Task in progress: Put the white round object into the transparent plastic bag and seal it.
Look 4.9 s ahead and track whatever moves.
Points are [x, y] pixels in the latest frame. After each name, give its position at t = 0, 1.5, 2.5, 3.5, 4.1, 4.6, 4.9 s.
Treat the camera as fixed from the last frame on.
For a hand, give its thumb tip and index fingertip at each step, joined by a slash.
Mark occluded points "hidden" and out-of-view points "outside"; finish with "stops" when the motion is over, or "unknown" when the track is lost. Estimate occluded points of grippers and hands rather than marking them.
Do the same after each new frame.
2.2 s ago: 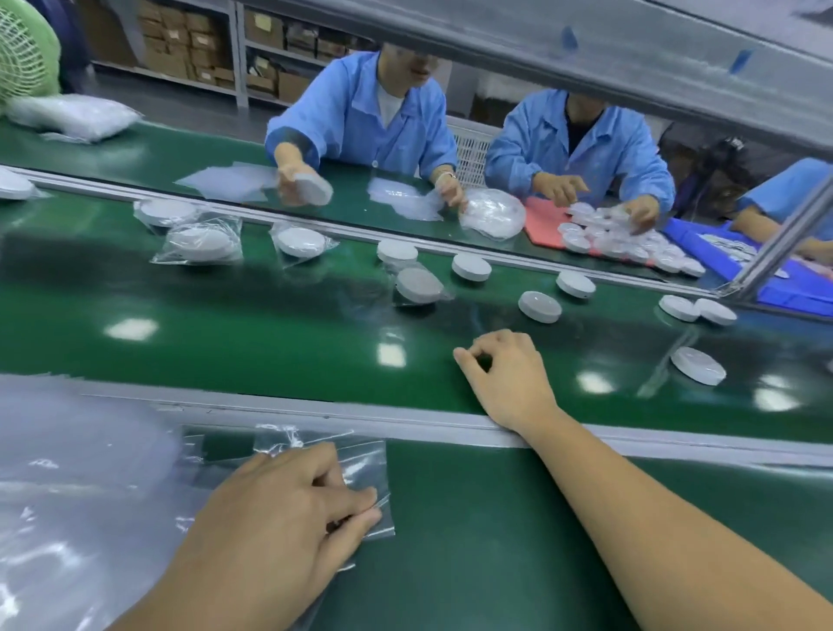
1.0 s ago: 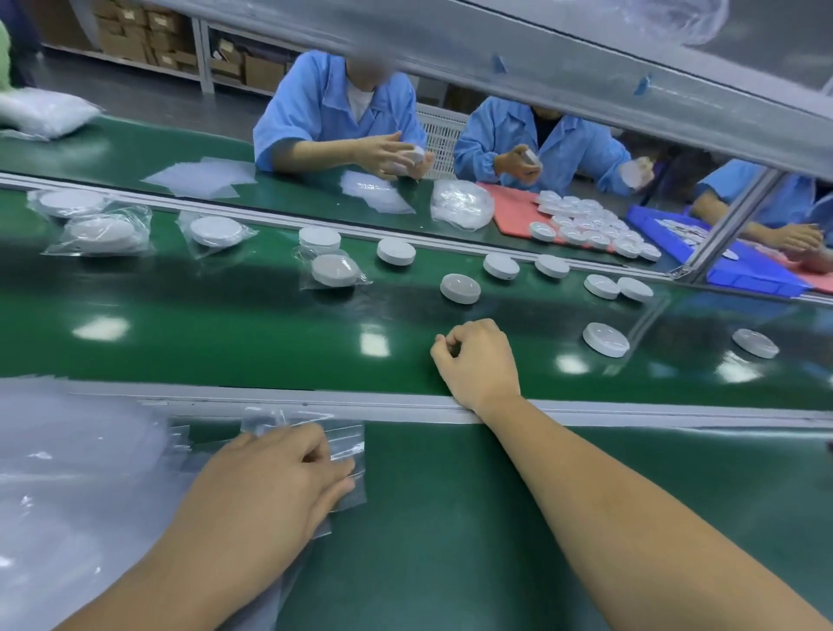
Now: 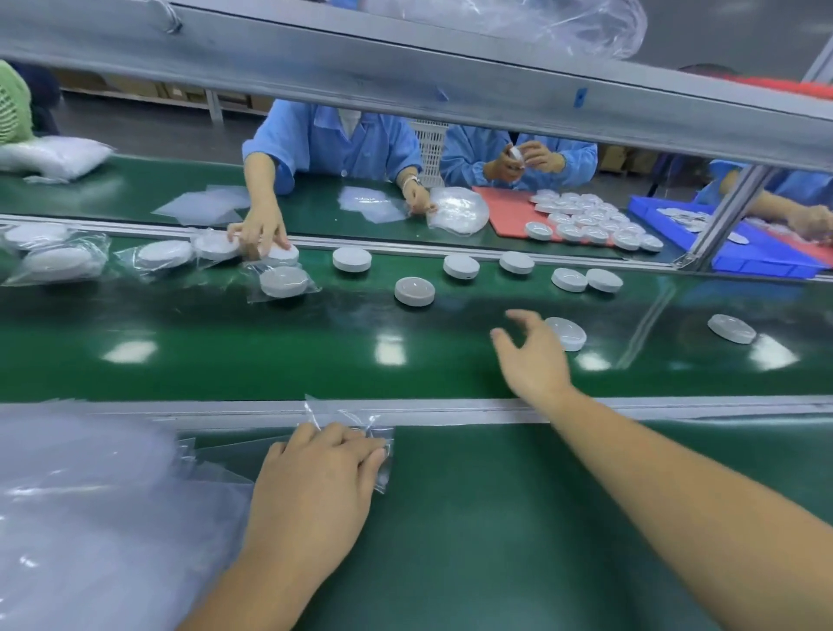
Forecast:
white round disc: [565, 334] [363, 375] [358, 291] stops
small transparent plastic bag: [354, 432] [352, 370] [359, 291] stops
left hand: [380, 448]/[383, 447] [364, 406]/[368, 385] [388, 463]/[386, 455] [390, 471]/[386, 473] [383, 476]/[377, 483] [381, 487]/[379, 487] [369, 480]/[369, 489]
right hand: [495, 332]/[506, 315] [399, 334]/[410, 362] [395, 422]/[394, 419] [480, 356]/[443, 388] [461, 358]/[431, 397] [446, 367]/[437, 351] [525, 324]/[548, 299]

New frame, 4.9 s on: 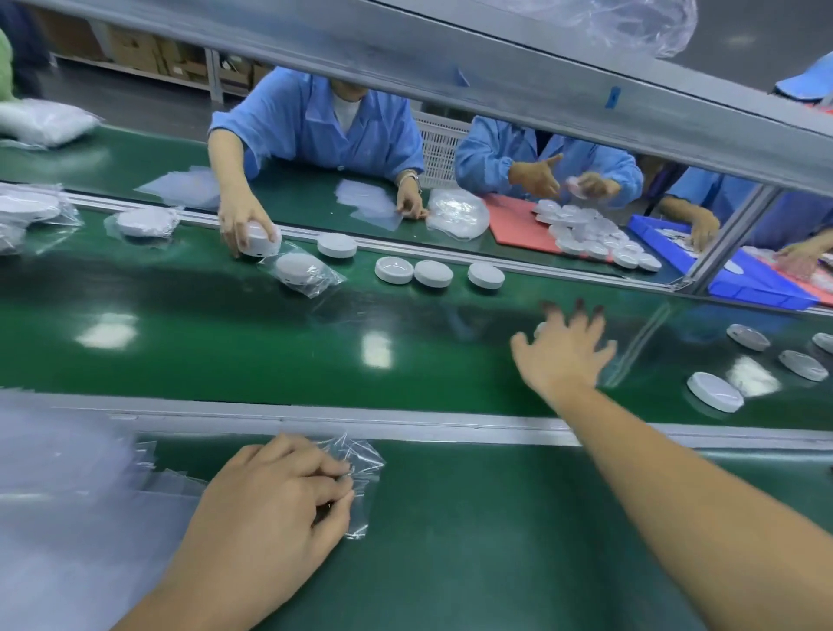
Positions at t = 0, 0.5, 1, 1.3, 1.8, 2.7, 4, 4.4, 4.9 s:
white round disc: [544, 332] [489, 338] [301, 489] [214, 478] [323, 304] outside stops
white round disc: [715, 392] [715, 392] [715, 392] [715, 392] [715, 392] [715, 392] [715, 392] [715, 392] [507, 383]
small transparent plastic bag: [354, 475] [333, 448] [308, 484] [263, 470] [325, 306] outside stops
small transparent plastic bag: hidden hidden hidden hidden hidden hidden [252, 589] [250, 585] [257, 570]
left hand: [344, 499]/[344, 506] [338, 475]/[348, 483] [373, 492]/[364, 435] [349, 469]/[339, 415] [308, 450]/[295, 381] [332, 456]/[328, 425] [297, 548]/[297, 511] [292, 551]/[297, 508] [286, 563]/[292, 562]
right hand: [520, 337]/[544, 313] [503, 328]/[509, 331] [384, 466]/[383, 445] [343, 479]/[349, 426] [386, 288]/[380, 293] [289, 509]/[270, 466] [323, 482]/[324, 478] [322, 482]/[322, 480] [494, 389]/[500, 363]

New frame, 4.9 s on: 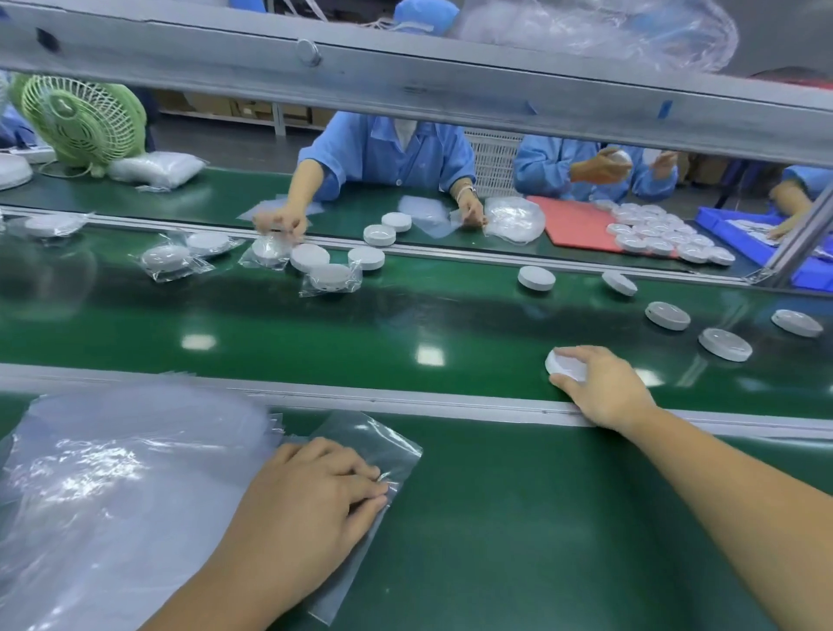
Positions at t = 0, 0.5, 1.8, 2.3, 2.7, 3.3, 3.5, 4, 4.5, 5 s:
white round disc: [566, 366] [397, 473] [400, 270] stops
white round disc: [725, 345] [725, 345] [725, 345] [725, 345] [725, 345] [725, 345] [725, 345] [546, 323] [445, 418] [426, 375]
small transparent plastic bag: [377, 479] [351, 508] [396, 269] stops
small transparent plastic bag: hidden hidden [367, 453] [367, 453] [387, 477] [400, 470] [407, 456] [408, 412] [416, 422] [427, 364]
left hand: [384, 500]/[386, 506] [366, 462]/[376, 467] [392, 499]/[397, 496] [393, 499]/[398, 464] [408, 471]/[418, 444] [417, 485]/[424, 475] [408, 485]/[406, 487] [407, 441]/[410, 446] [401, 423]/[405, 426] [433, 429]/[436, 392]
right hand: [553, 376]/[558, 352] [440, 447]/[396, 443] [382, 393]/[376, 396] [416, 423]/[412, 426] [416, 421]/[416, 432] [418, 420]/[414, 426] [438, 389]/[446, 339] [552, 334]/[563, 319] [472, 435]/[441, 416] [445, 449]/[441, 417]

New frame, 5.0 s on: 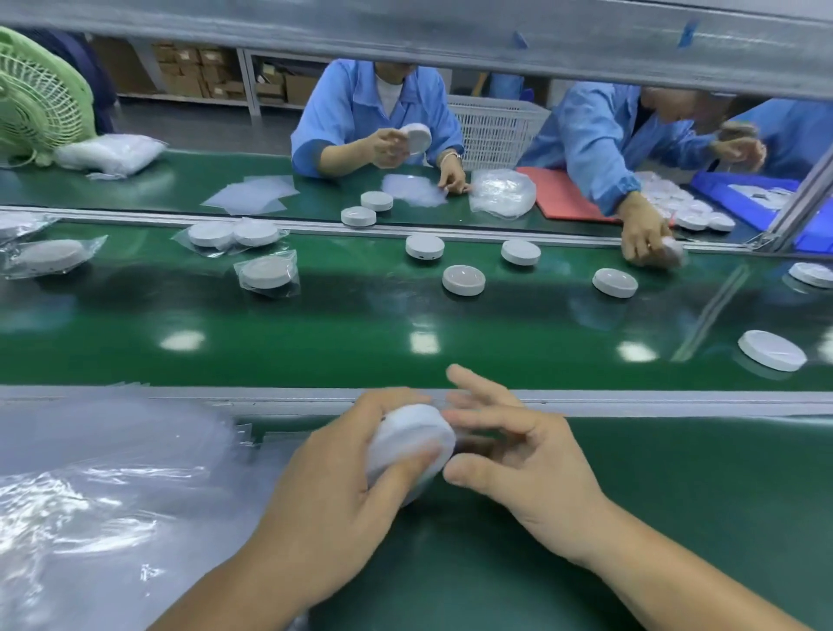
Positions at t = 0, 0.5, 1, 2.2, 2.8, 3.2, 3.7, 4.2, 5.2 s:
white round disc: hidden [476, 302] [424, 287] stops
white round disc: [772, 350] [772, 350] [772, 350] [772, 350] [772, 350] [772, 350] [457, 445] [361, 486] [418, 436]
small transparent plastic bag: [407, 449] [474, 301] [59, 295] stops
small transparent plastic bag: hidden [364, 451] [369, 462] [393, 474] [377, 485] [388, 478] [376, 473] [371, 476] [423, 435]
left hand: [428, 449]/[430, 404] [396, 489]/[398, 461] [391, 495]/[390, 504] [395, 490]/[389, 501] [408, 511]/[405, 503] [403, 490]/[407, 493] [390, 473]/[398, 471] [413, 484]/[405, 426] [361, 414]/[364, 398]
right hand: [444, 470]/[438, 431] [511, 279]/[504, 287] [425, 393]/[416, 389] [441, 389]/[436, 396] [442, 388]/[437, 398] [563, 345]/[600, 307] [496, 447]/[450, 420] [415, 473]/[416, 439] [452, 363]/[458, 398]

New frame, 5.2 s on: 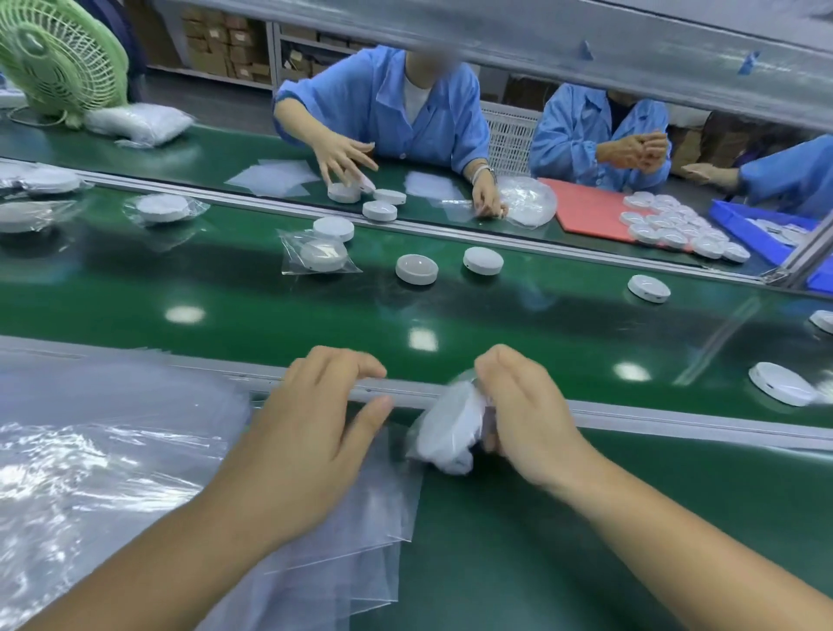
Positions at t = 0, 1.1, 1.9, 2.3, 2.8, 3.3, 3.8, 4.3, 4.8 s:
white round disc: [449, 425] [161, 218] stops
white round disc: [782, 384] [782, 384] [782, 384] [782, 384] [782, 384] [782, 384] [782, 384] [782, 384] [552, 361]
small transparent plastic bag: [446, 427] [165, 220] stops
small transparent plastic bag: [371, 488] [416, 468] [421, 464] [416, 450] [416, 462] stops
left hand: [387, 400]/[389, 386] [420, 468]/[427, 456] [413, 477]/[415, 469] [405, 468]/[399, 474] [405, 477]/[403, 476] [401, 475]/[401, 468] [401, 474]/[402, 464] [401, 474]/[402, 464] [413, 472]/[412, 467]
right hand: [476, 361]/[478, 396] [484, 394]/[523, 437] [508, 381]/[479, 429] [498, 380]/[473, 431] [486, 391]/[469, 442] [482, 390]/[465, 440] [479, 392]/[466, 442] [476, 394]/[465, 444] [530, 366]/[543, 336]

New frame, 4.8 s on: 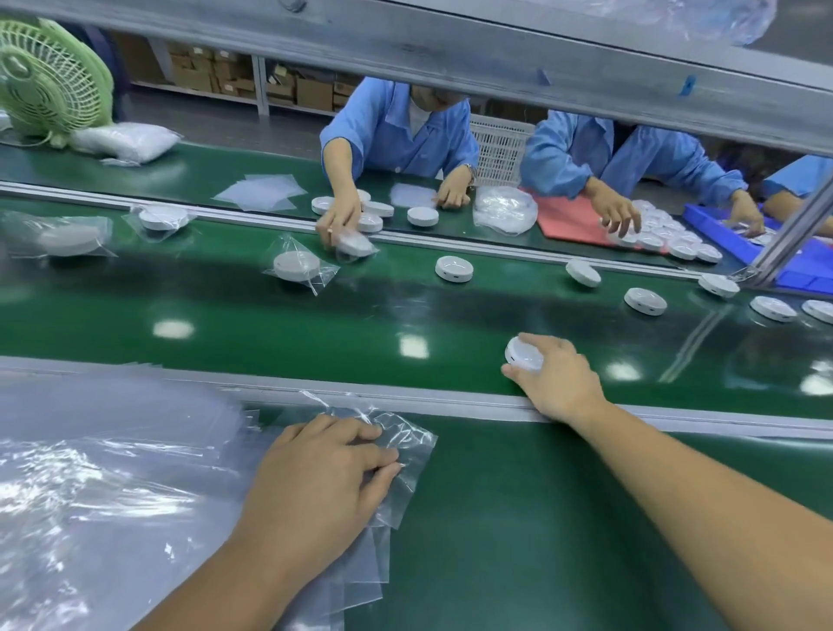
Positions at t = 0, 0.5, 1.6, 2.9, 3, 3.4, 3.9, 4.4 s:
white round disc: [526, 354] [483, 422] [426, 463] [420, 261] stops
small transparent plastic bag: [394, 455] [399, 447] [423, 464] [420, 265] stops
left hand: [393, 467]/[393, 463] [401, 467]/[402, 465] [429, 418]/[433, 411] [412, 480]/[409, 478] [412, 486]/[409, 479] [413, 483]/[408, 475] [410, 476]/[404, 474] [409, 477]/[401, 471]
right hand: [509, 362]/[522, 333] [482, 442]/[461, 404] [449, 438]/[453, 446] [423, 415]/[422, 427] [423, 416]/[422, 429] [430, 411]/[426, 423] [431, 408]/[428, 422] [429, 407]/[424, 414]

